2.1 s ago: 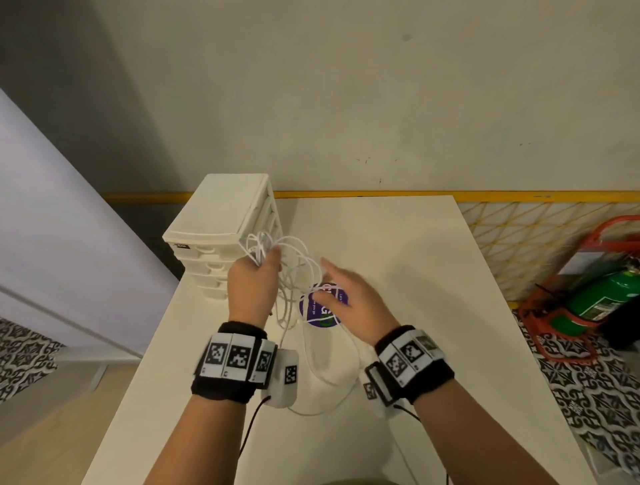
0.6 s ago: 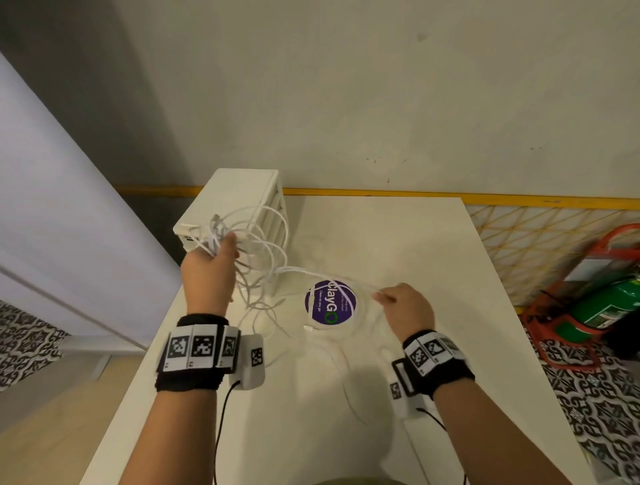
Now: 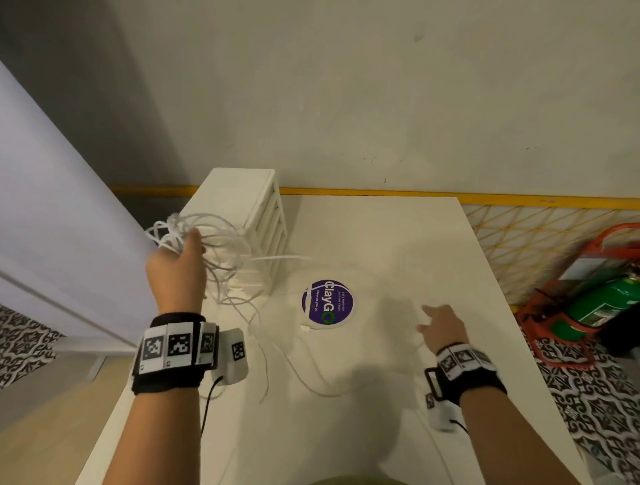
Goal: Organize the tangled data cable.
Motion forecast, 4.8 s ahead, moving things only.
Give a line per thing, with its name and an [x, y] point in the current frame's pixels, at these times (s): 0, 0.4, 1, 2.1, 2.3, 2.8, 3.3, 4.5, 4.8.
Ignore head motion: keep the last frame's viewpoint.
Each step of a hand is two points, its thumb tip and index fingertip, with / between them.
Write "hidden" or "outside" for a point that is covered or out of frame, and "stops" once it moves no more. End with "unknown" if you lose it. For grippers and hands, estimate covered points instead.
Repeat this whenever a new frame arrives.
tangled bundle of white data cables: [200, 245] [270, 251] [224, 253] [313, 261] [310, 254] [270, 239] [280, 240] [226, 239] [237, 228]
single thin white cable: hidden hidden [396, 303] [384, 268] stops
left hand: [193, 228]/[204, 254] [269, 232]/[272, 258] [215, 238]/[222, 260] [325, 257]/[305, 266] [295, 252]/[286, 274] [255, 216]/[245, 244] [255, 204]/[248, 236] [232, 221]/[225, 232] [242, 214]/[229, 233]
right hand: [421, 324]/[426, 310] [313, 282]/[312, 256] [432, 288]/[428, 294] [301, 305]/[305, 282] [356, 274]/[347, 266] [427, 279]/[427, 283] [338, 262]/[336, 249] [414, 251]/[416, 250] [440, 217]/[435, 215]

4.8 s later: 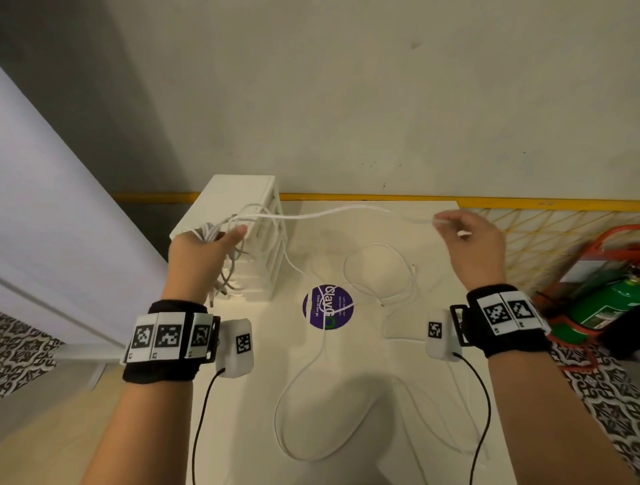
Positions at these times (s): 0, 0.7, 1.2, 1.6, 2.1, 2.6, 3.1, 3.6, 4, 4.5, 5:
tangled bundle of white data cables: [238, 235] [307, 257] [328, 257] [307, 263] [308, 252] [304, 253] [308, 259] [307, 252] [312, 258] [297, 252] [292, 256]
left hand: [242, 221]/[230, 239] [304, 253]/[296, 265] [304, 236]/[316, 269] [305, 252]/[304, 269] [285, 253]/[282, 263] [329, 249]/[310, 273] [306, 240]/[302, 266] [316, 244]/[298, 267] [313, 246]/[308, 273] [320, 256]/[299, 271] [288, 257]/[293, 271]
right hand: [438, 222]/[433, 219] [334, 248]/[332, 234] [350, 238]/[348, 222] [344, 248]/[346, 240] [362, 246]/[361, 256] [333, 259]/[323, 266] [353, 248]/[347, 260] [360, 249]/[339, 249] [325, 264]/[318, 257] [328, 266]/[325, 266] [365, 261]/[361, 239]

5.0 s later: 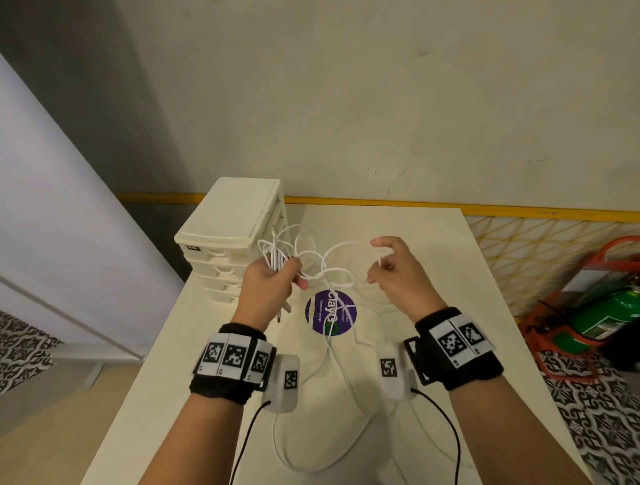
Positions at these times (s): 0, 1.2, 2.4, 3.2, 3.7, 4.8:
tangled bundle of white data cables: [298, 262] [298, 258] [272, 257] [287, 269] [290, 263] [267, 268]
left hand: [295, 263]/[299, 278] [310, 265]/[298, 276] [269, 256]/[265, 274] [282, 269]/[278, 293] [284, 257]/[282, 273] [273, 252]/[270, 277]
right hand: [371, 268]/[368, 246] [325, 278]/[322, 260] [383, 254]/[375, 260] [359, 265]/[348, 269] [409, 264]/[403, 256] [398, 275]/[398, 275]

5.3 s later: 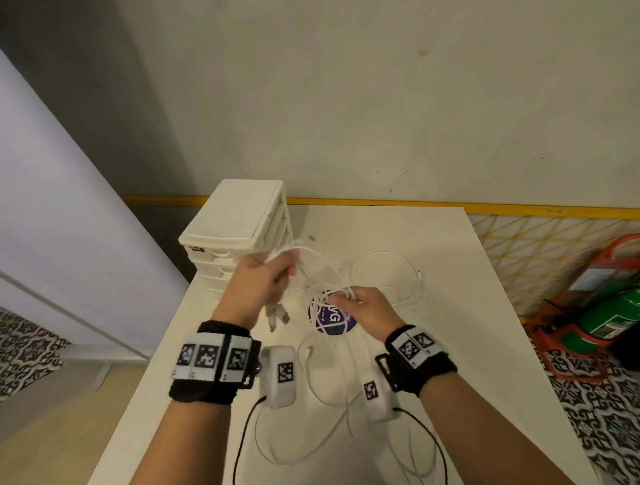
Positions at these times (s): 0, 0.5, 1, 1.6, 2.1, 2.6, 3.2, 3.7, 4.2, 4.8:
tangled bundle of white data cables: [295, 275] [263, 255] [316, 272] [286, 267] [292, 255] [324, 275] [296, 264] [298, 253] [335, 287] [288, 274]
left hand: [297, 253]/[292, 276] [242, 238]/[241, 255] [319, 242]/[315, 268] [270, 217]/[294, 236] [256, 194]/[297, 213] [335, 274]/[329, 282] [292, 258]/[291, 272] [317, 267]/[293, 272] [343, 304]/[337, 310] [285, 260]/[281, 276]
right hand: [329, 297]/[332, 307] [409, 294]/[416, 296] [320, 306]/[320, 279] [300, 331]/[311, 294] [295, 304]/[295, 295] [346, 280]/[341, 286] [380, 282]/[383, 287] [358, 290]/[360, 286] [358, 282]/[356, 284] [397, 297]/[380, 298]

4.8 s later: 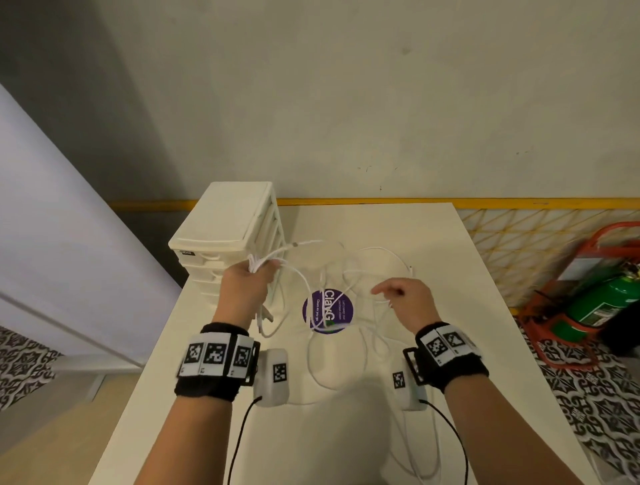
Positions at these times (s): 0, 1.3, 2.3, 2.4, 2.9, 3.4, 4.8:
tangled bundle of white data cables: [280, 275] [274, 284] [310, 266] [325, 266] [212, 242] [318, 279] [297, 253]
left hand: [276, 260]/[272, 277] [256, 286]/[250, 298] [335, 270]/[304, 281] [343, 266]/[329, 279] [192, 221]/[206, 238] [332, 284]/[318, 290] [303, 231]/[312, 249]
right hand: [389, 293]/[372, 295] [356, 283]/[353, 292] [333, 293]/[329, 291] [327, 290]/[323, 291] [372, 310]/[375, 313] [340, 275]/[357, 282] [345, 266]/[353, 290]

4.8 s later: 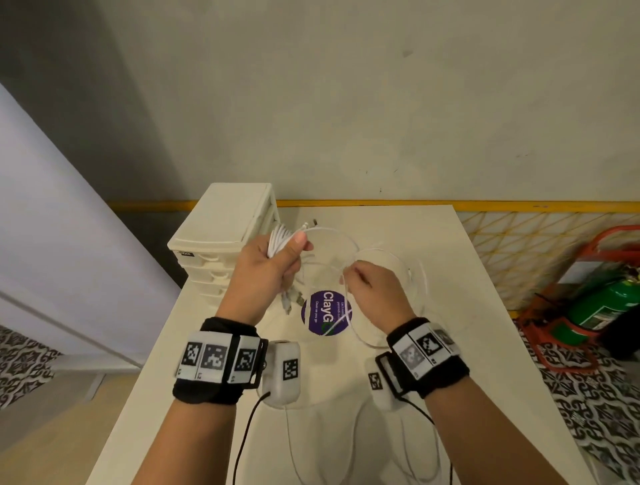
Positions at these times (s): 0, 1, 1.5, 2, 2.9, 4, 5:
tangled bundle of white data cables: [295, 255] [315, 281] [317, 280] [323, 281] [311, 273] [296, 287] [267, 273]
left hand: [301, 233]/[309, 252] [331, 293]/[320, 293] [318, 277]/[320, 289] [334, 283]/[327, 289] [325, 275]/[320, 285] [302, 267]/[292, 293] [281, 270]/[264, 280]
right hand: [343, 268]/[351, 292] [338, 287]/[341, 292] [343, 283]/[353, 291] [334, 274]/[344, 288] [332, 273]/[331, 267] [359, 270]/[357, 268] [374, 263]/[375, 263]

